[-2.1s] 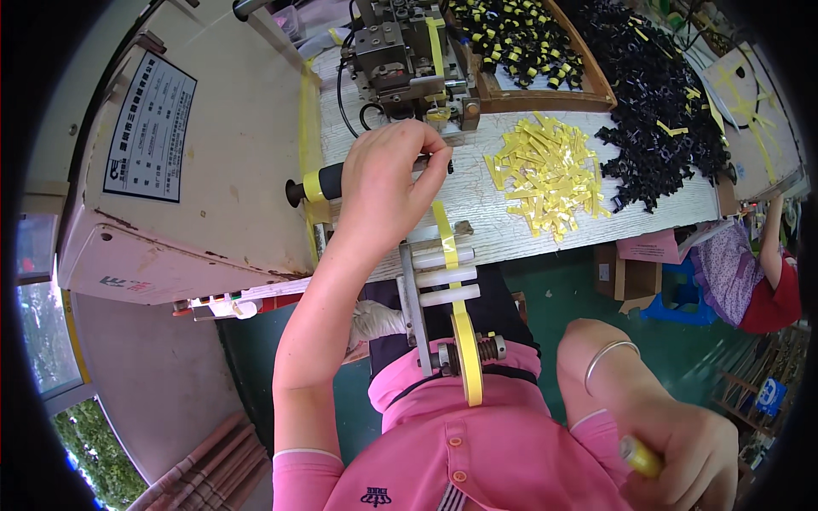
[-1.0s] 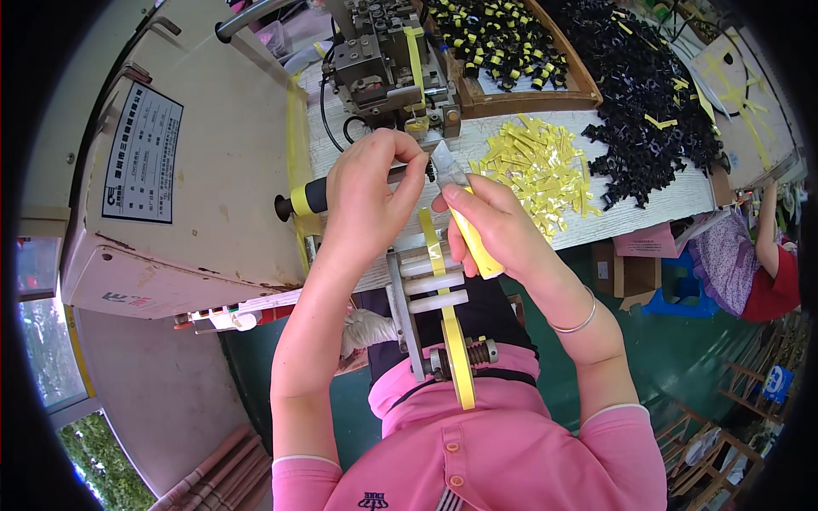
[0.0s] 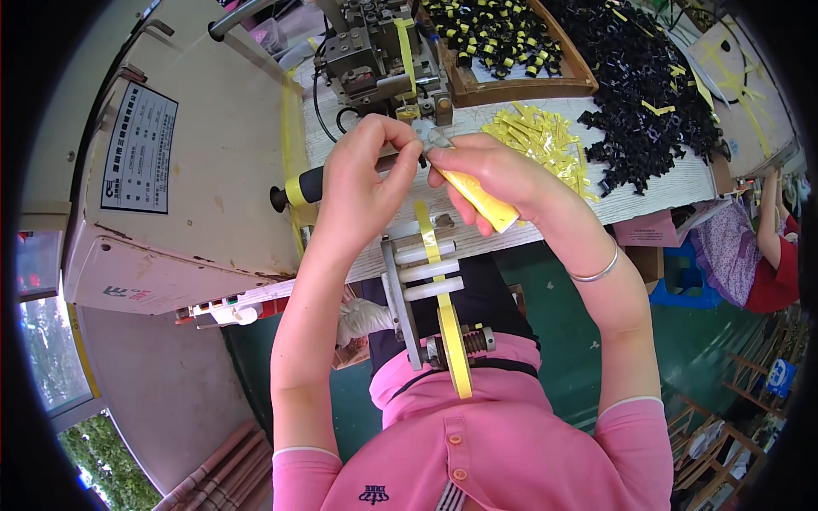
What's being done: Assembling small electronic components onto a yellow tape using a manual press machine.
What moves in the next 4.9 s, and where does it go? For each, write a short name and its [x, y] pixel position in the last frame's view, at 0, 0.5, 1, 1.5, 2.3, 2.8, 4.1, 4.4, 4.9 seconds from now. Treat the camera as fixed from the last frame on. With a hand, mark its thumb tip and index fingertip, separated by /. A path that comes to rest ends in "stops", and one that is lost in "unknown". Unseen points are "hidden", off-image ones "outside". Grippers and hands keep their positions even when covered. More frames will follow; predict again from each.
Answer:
yellow utility knife: [467, 183] [506, 150] [537, 187] [530, 183] [473, 195] [479, 168] [443, 127] [441, 151] [444, 122]
long yellow tape strip with roll: [435, 263] [435, 263] [435, 263] [439, 256] [435, 253] [437, 248] stops
left hand: [408, 142]/[401, 148] [387, 173]/[381, 164] [398, 211]/[382, 217] [423, 215]/[417, 218] [396, 169]/[390, 157] [410, 151]/[407, 147] [413, 186]/[412, 176] [411, 190]/[409, 179] [402, 172]/[398, 167]
right hand: [426, 147]/[435, 184] [487, 127]/[474, 142] [487, 180]/[516, 217] [480, 184]/[494, 211] [459, 187]/[451, 179] [453, 171]/[454, 163] [417, 141]/[424, 135] [436, 156]/[428, 133] [416, 150]/[421, 156]

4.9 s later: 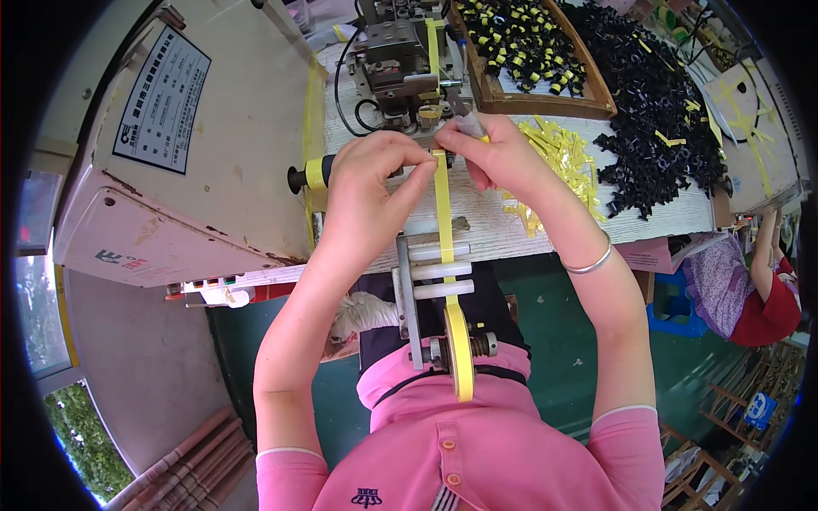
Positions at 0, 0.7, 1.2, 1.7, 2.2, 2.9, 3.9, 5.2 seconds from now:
yellow utility knife: [470, 128] [515, 123] [499, 141] [491, 144] [494, 153] [489, 169] [466, 216] [442, 216]
long yellow tape strip with roll: [447, 248] [445, 247] [443, 246] [443, 244] [442, 244] [444, 246] [445, 247] [448, 305]
left hand: [425, 172]/[421, 166] [432, 158]/[426, 152] [431, 160]/[427, 155] [430, 163]/[425, 157] [425, 171]/[431, 157] [425, 176]/[431, 159] [429, 156]/[426, 155] [426, 158]/[422, 152]
right hand: [440, 151]/[442, 158] [463, 126]/[465, 126] [461, 142]/[462, 145] [459, 144]/[462, 145] [464, 154]/[468, 154] [461, 161]/[468, 159] [450, 190]/[448, 215] [432, 186]/[423, 207]

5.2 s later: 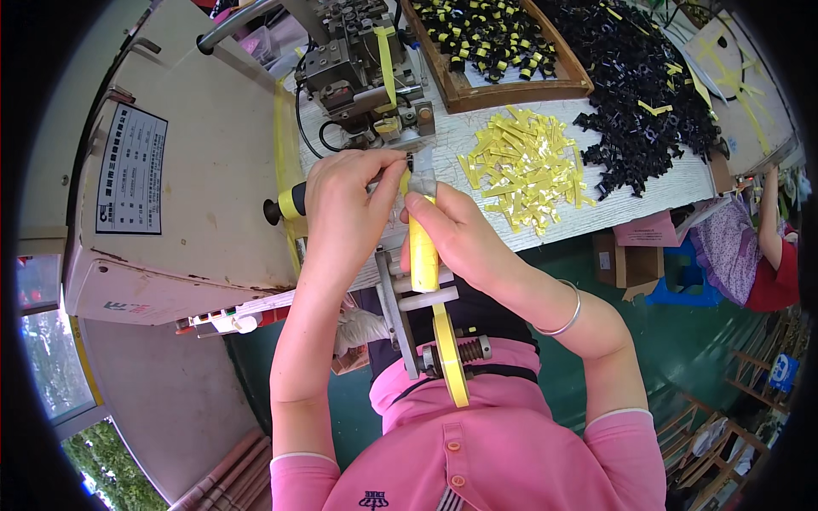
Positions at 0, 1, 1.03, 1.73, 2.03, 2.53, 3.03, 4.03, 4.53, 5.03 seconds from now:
yellow utility knife: [423, 222] [427, 227] [427, 227] [431, 224] [433, 225] [423, 214] [496, 201] [463, 240] [538, 122] [561, 100]
long yellow tape strip with roll: [438, 310] [437, 311] [438, 311] [436, 310] [441, 310] [441, 290] [426, 260] [427, 249] [430, 258] [430, 258]
left hand: [398, 167]/[395, 162] [404, 159]/[395, 159] [404, 159]/[394, 160] [400, 154]/[394, 155] [398, 162]/[396, 157] [403, 165]/[400, 157] [412, 168]/[407, 159] [361, 172]/[359, 163] [366, 173]/[364, 165] unknown
right hand: [408, 194]/[404, 216] [413, 200]/[410, 219] [413, 200]/[410, 220] [415, 197]/[415, 217] [415, 199]/[416, 221] [409, 176]/[404, 195] [460, 202]/[461, 210] [428, 250]/[442, 224] [530, 127]/[534, 115] [542, 103]/[546, 98]

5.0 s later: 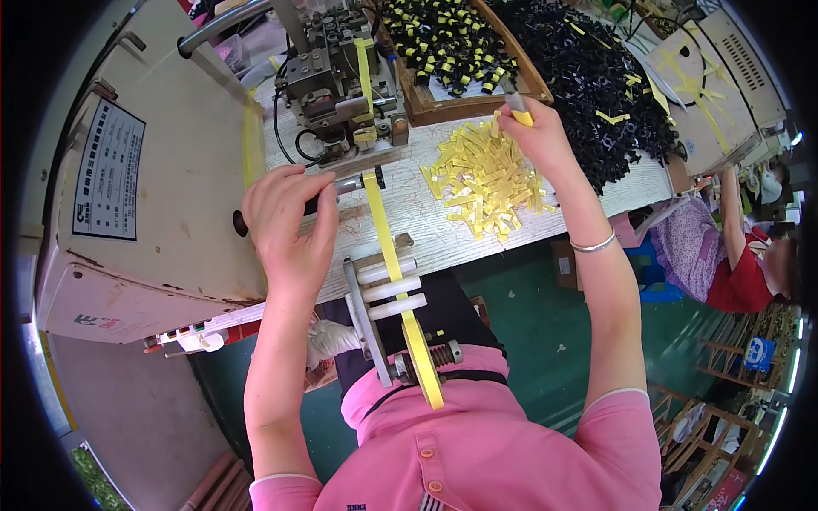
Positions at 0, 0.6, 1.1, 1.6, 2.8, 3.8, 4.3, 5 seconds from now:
yellow utility knife: [519, 111] [534, 116] [548, 133] [568, 139] [477, 174] [463, 193] [452, 200] [414, 190]
short yellow tape piece: [496, 124] [504, 122] [507, 140] [526, 144] [395, 204] [404, 214] [407, 216] hidden
right hand: [499, 114]/[503, 110] [508, 117]/[512, 115] [518, 136]/[518, 131] [541, 137]/[535, 134] [432, 187]/[420, 183] [420, 215]/[421, 211] [409, 225]/[408, 220] [387, 212]/[385, 210]

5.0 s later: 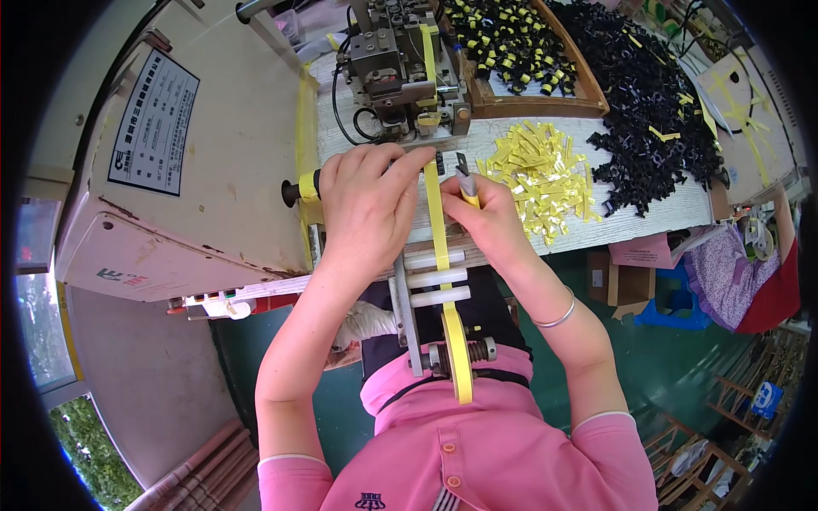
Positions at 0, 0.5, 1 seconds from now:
left hand: [408, 181]/[426, 153] [410, 178]/[424, 154] [419, 161]/[419, 154]

